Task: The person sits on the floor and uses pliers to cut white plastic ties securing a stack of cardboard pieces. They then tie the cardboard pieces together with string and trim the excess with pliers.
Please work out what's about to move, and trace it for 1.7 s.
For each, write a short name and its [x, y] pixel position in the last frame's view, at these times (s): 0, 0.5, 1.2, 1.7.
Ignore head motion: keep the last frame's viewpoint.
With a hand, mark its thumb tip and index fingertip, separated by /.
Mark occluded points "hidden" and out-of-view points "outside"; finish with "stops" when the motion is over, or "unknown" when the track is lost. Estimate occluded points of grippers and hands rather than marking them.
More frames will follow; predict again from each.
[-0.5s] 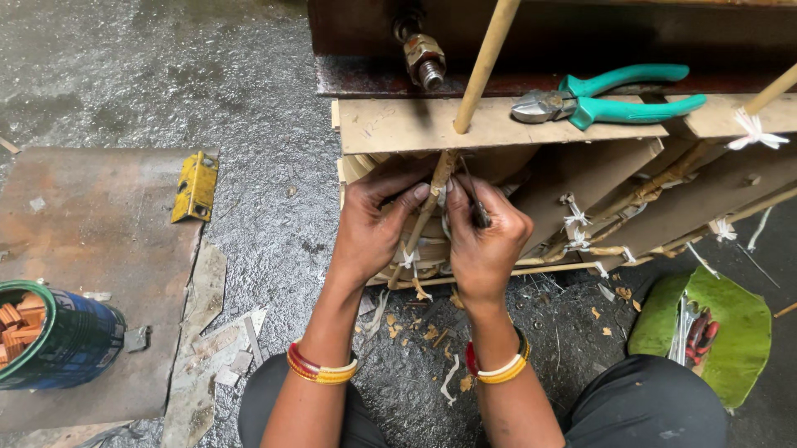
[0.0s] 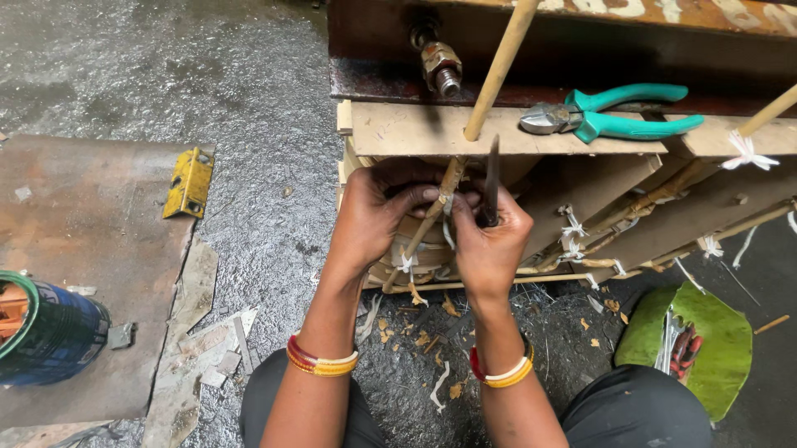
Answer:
small dark metal knife: [492, 184] [489, 196] [501, 156] [508, 214]
right hand: [453, 191]/[456, 190] [467, 176]/[474, 174] [471, 166]/[468, 169] [460, 192]/[469, 173]

